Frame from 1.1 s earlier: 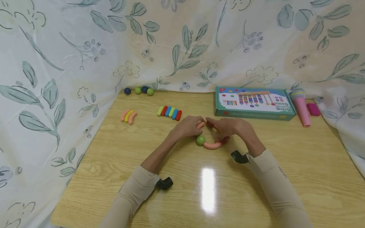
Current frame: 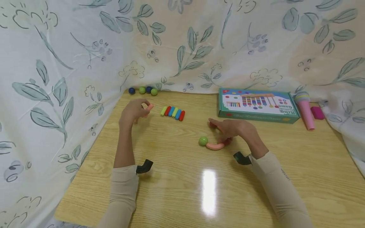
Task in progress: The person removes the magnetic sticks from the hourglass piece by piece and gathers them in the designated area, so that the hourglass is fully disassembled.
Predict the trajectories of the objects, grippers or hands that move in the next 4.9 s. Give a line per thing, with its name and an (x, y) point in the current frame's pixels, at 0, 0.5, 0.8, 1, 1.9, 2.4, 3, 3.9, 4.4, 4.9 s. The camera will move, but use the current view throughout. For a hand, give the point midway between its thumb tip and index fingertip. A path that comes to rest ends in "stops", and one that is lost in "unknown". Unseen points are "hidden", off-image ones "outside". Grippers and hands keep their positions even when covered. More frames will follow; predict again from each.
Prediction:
pink curved magnetic stick: (149, 109) (140, 115) stops
pink curved magnetic stick: (215, 147) (215, 147) (215, 147) (215, 147) (221, 147) (225, 147) stops
red magnetic ball: (213, 125) (213, 125) (212, 125) (213, 125) (209, 126) (206, 129) (206, 129) (189, 113) (164, 91) (162, 91)
green magnetic ball: (204, 141) (204, 141) (204, 141) (204, 141) (207, 146) (213, 150) stops
left hand: (152, 108) (140, 118) (136, 119) (137, 114) (141, 108) (209, 128) (211, 132) (192, 114) (167, 92) (163, 91)

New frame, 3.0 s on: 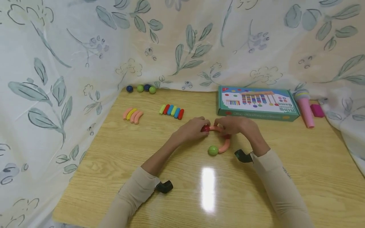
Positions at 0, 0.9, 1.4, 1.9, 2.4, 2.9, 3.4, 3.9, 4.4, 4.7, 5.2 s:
pink curved magnetic stick: (216, 129) (215, 129) (215, 128) (215, 128) (210, 128) (209, 130) (208, 130) (209, 131) (209, 131) (206, 130) (171, 113)
red magnetic ball: (205, 129) (188, 112) (163, 90) (161, 90) stops
red magnetic ball: (228, 136) (228, 136) (228, 136) (228, 135) (222, 132) (218, 130) (218, 129) (217, 131) stops
green magnetic ball: (213, 151) (214, 151) (213, 151) (214, 151) (215, 150) (223, 150) (224, 150) (224, 152) stops
left hand: (210, 132) (191, 113) (166, 90) (161, 90) (180, 97) (209, 133) (211, 133) (210, 133) (210, 133) (207, 132) (171, 117)

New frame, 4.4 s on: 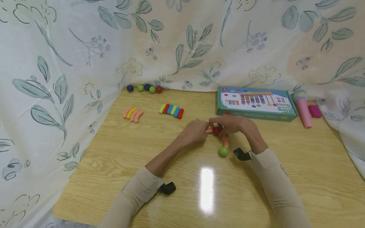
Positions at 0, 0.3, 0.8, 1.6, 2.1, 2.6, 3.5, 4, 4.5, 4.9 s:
pink curved magnetic stick: (208, 130) (206, 130) (171, 112) (143, 116) stops
pink curved magnetic stick: (226, 141) (227, 141) (227, 141) (226, 137) (221, 135) stops
red magnetic ball: (217, 130) (218, 131) (219, 130) (215, 129) (209, 130) (210, 130) (206, 123) (199, 119) (195, 115) (174, 90)
left hand: (209, 133) (207, 131) (171, 116) (142, 119) (160, 112) (215, 132) (211, 126) (202, 120) (198, 116) (176, 92)
right hand: (218, 134) (220, 134) (222, 135) (216, 131) (212, 127) (221, 133) (220, 136) stops

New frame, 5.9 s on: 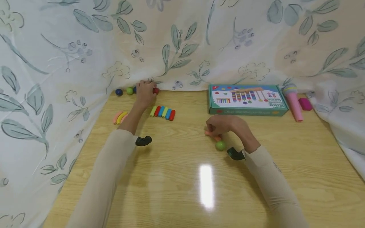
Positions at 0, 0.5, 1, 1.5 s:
pink curved magnetic stick: (215, 136) (198, 131) (196, 131) (153, 120)
green magnetic ball: (220, 146) (207, 136) (205, 131) (179, 105)
left hand: (157, 89) (198, 131) (195, 133) (156, 122)
right hand: (211, 135) (203, 130) (206, 133) (183, 108)

